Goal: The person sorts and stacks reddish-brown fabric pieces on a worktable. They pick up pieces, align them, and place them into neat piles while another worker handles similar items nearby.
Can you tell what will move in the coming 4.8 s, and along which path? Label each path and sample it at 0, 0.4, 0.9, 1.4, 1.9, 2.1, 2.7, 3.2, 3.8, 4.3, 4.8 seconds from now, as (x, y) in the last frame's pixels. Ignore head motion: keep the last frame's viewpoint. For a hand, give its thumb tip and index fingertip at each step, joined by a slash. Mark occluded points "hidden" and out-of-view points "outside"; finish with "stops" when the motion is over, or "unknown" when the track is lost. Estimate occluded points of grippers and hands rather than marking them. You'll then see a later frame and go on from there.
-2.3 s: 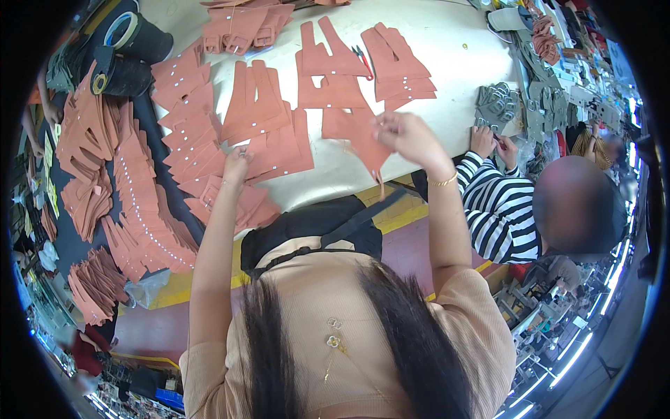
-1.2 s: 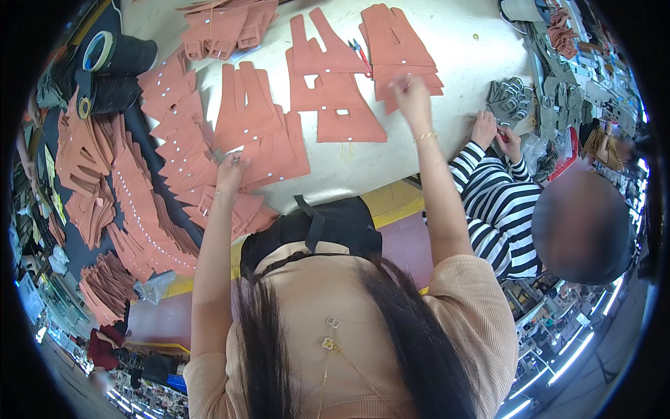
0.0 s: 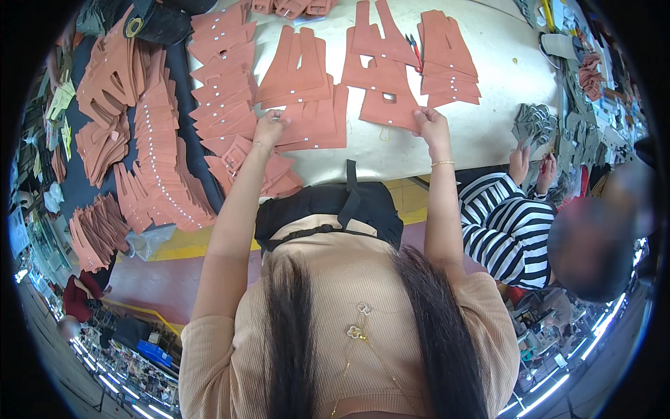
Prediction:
reddish-brown U-shaped fabric piece: (389, 112) (389, 131) (317, 125) (318, 126) (413, 120) (449, 34) (444, 40) stops
reddish-brown U-shaped fabric piece: (309, 122) (310, 112) (292, 114) (306, 127) (412, 123) (448, 37) (444, 42) hidden hidden hidden hidden
reddish-brown U-shaped fabric piece: hidden hidden (392, 108) (392, 108) (392, 108) (392, 108) (392, 108) (386, 109) (398, 117) (282, 65) (288, 72)
left hand: (290, 120)/(285, 118) (282, 113)/(285, 112) (284, 116)/(285, 109) (281, 116)/(280, 106) (277, 118)/(277, 109) (276, 119)/(276, 110) (283, 123)/(277, 113) stops
right hand: (417, 111)/(415, 112) (413, 121)/(408, 123) (337, 135)/(345, 129) (336, 144)/(349, 141) (428, 112)/(440, 110) (481, 42)/(485, 44) (452, 61)/(462, 59) (399, 115)/(414, 101) (422, 111)/(421, 111) (314, 67)/(317, 62) (311, 74)/(319, 68)

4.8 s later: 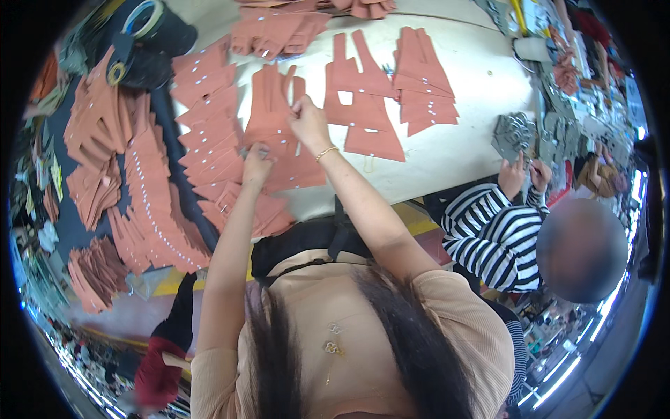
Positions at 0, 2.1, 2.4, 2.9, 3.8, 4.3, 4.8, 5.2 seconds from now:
reddish-brown U-shaped fabric piece: (272, 115) (416, 55) (416, 55) (416, 55) hidden hidden hidden hidden
reddish-brown U-shaped fabric piece: (374, 144) (376, 143) (343, 117) (284, 124) (298, 108) (403, 120) (408, 126) (392, 122)
reddish-brown U-shaped fabric piece: hidden (283, 124) (284, 124) (285, 131) (302, 107) (410, 117) (414, 123) (389, 125)
left hand: (274, 160)/(266, 149) (275, 155)/(266, 147) (276, 156)/(265, 149) (276, 156)/(270, 147) (284, 147)/(278, 137) (281, 145)/(276, 136) (282, 148)/(278, 140) (274, 158)/(265, 149)
right hand: (293, 113)/(300, 107) (391, 144)/(399, 142) (363, 114)/(367, 114) (308, 129)/(322, 122) (323, 98)/(332, 89) (433, 123)/(432, 116) (436, 124)/(430, 110) (419, 115)/(409, 101)

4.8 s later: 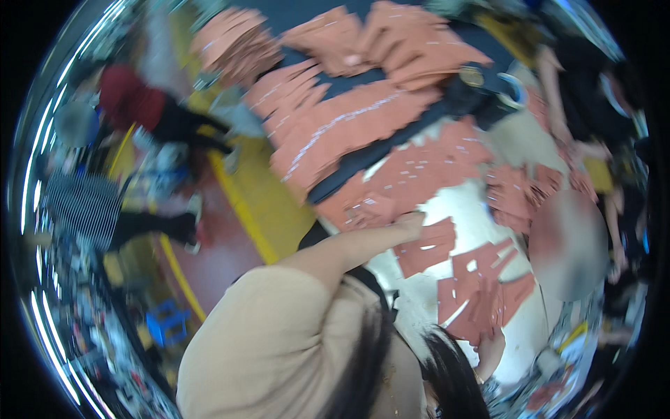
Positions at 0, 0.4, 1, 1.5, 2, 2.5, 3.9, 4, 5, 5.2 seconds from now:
reddish-brown U-shaped fabric piece: (476, 317) (480, 307) (510, 291) (517, 293) stops
reddish-brown U-shaped fabric piece: (476, 319) (476, 307) (507, 291) hidden hidden hidden hidden hidden hidden hidden
reddish-brown U-shaped fabric piece: (447, 299) (447, 299) (447, 299) (447, 299) (448, 296) (476, 324) (421, 244) (424, 245) (426, 245) (415, 249)
reddish-brown U-shaped fabric piece: (422, 247) (422, 247) (422, 247) (422, 247) (422, 247) (422, 247) (408, 242) (408, 247) (419, 249) (416, 254)
left hand: (415, 228)/(418, 222) (401, 223)/(406, 212) (395, 221)/(400, 211) (397, 219)/(401, 209) (405, 222)/(408, 211) (407, 222)/(408, 216) (409, 226)/(404, 218) (410, 228)/(407, 221) stops
right hand: (484, 333)/(489, 325) (489, 320)/(494, 310) (513, 304)/(514, 304) (488, 307)/(494, 309) (448, 305)/(451, 309) (476, 316)/(477, 314) (409, 262)/(408, 262) (441, 235)/(440, 236) (461, 235)/(461, 235) (427, 269)/(427, 272)

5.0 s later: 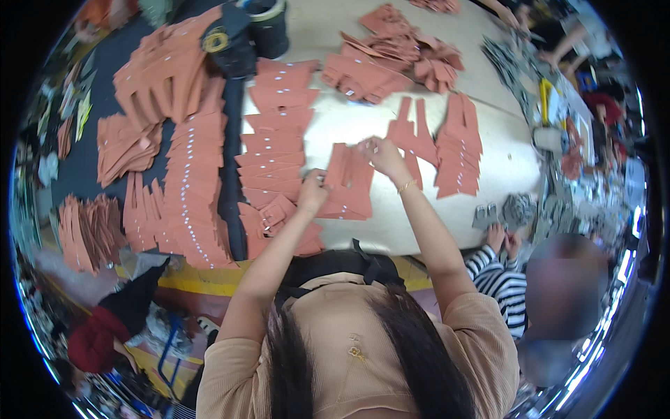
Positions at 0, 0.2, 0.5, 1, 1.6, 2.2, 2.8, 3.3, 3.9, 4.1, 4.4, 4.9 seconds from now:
reddish-brown U-shaped fabric piece: (345, 185) (343, 195) (343, 195) (428, 157) (459, 117) (463, 116) (463, 116) (463, 116) (463, 116) (463, 116) hidden hidden
reddish-brown U-shaped fabric piece: (343, 195) (344, 201) (349, 202) (440, 162) (459, 119) hidden hidden hidden hidden hidden hidden hidden
reddish-brown U-shaped fabric piece: (414, 139) (414, 139) (414, 139) (414, 139) (414, 139) (411, 139) (411, 141) (338, 195) (382, 184) (436, 136) (469, 100) (463, 114)
reddish-brown U-shaped fabric piece: hidden hidden hidden (354, 190) (338, 196) (340, 196) (339, 196) (337, 201) (382, 187) (436, 138) (467, 103) (464, 117)
left hand: (330, 184)/(323, 176) (326, 184)/(320, 178) (334, 188)/(331, 181) (355, 191)/(348, 178) (324, 201)/(313, 182) (326, 201)/(313, 188) (323, 194)/(313, 189) (310, 177)/(313, 182) (351, 188)/(350, 182) (356, 191)/(353, 189) (341, 196)/(333, 190) (326, 206)/(316, 186)
right hand: (360, 148)/(361, 146) (370, 195)/(373, 195) (364, 202)/(365, 202) (444, 157)/(438, 144) (472, 129)/(479, 126) (424, 153)/(429, 148) (413, 146)/(418, 141) (356, 196)/(358, 193) (391, 180)/(384, 176) (445, 136)/(440, 130) (481, 110)/(480, 107) (427, 147)/(433, 140)

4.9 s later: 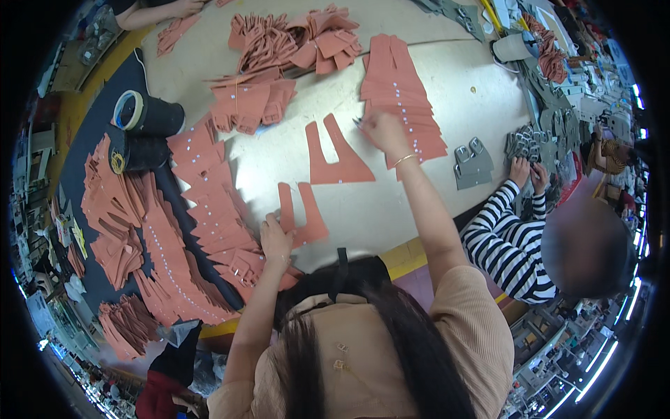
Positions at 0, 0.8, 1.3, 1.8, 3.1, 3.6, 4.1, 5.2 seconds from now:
reddish-brown U-shaped fabric piece: (340, 170) (331, 197) (330, 195) (325, 196) (395, 64) (390, 59) stops
reddish-brown U-shaped fabric piece: (305, 228) (325, 199) (324, 197) (324, 198) (396, 67) hidden hidden hidden
bundle of reddish-brown buckled fabric pieces: (263, 43) (263, 43) (263, 43) (263, 43) (263, 43) (263, 43) (262, 45) (288, 41)
left hand: (293, 232)/(276, 219) (315, 196)/(314, 190) (313, 190)/(305, 185) (310, 196)/(301, 193) (291, 193)/(291, 194) (244, 103)/(236, 66) (264, 110)/(260, 81) (273, 25)/(280, 40)
right hand: (366, 128)/(371, 116) (346, 181)/(342, 178) (342, 181)/(343, 176) (339, 182)/(344, 175) (412, 68)/(415, 63) (310, 104)/(308, 91) (246, 31)/(260, 8) (283, 21)/(293, 8)

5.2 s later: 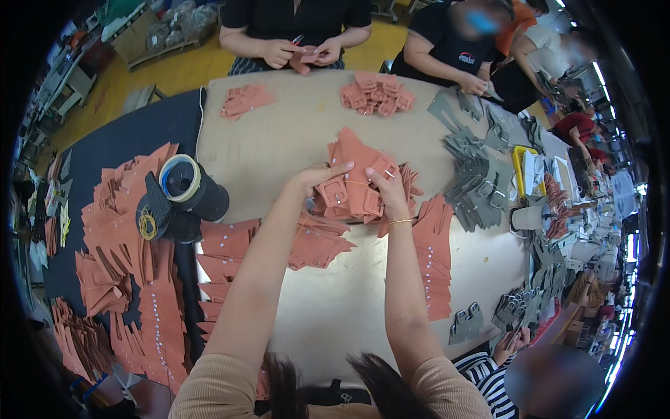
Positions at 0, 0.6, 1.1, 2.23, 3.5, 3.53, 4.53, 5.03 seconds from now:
bundle of reddish-brown buckled fabric pieces: (353, 180) (330, 312) (322, 326) (335, 329) (318, 335) (319, 335) (316, 335) (324, 336)
left hand: (351, 164)/(345, 173) (305, 325)/(316, 309) (302, 329)/(303, 319) (333, 350)/(329, 327) (304, 344)/(303, 332) (304, 348)/(304, 335) (294, 350)/(292, 338) (303, 340)/(310, 334)
right hand: (366, 169)/(374, 153) (321, 314)/(313, 285) (344, 323)/(351, 314) (342, 341)/(342, 340) (380, 330)/(369, 332) (382, 323)/(370, 325) (363, 327)/(359, 331) (356, 336)/(354, 340)

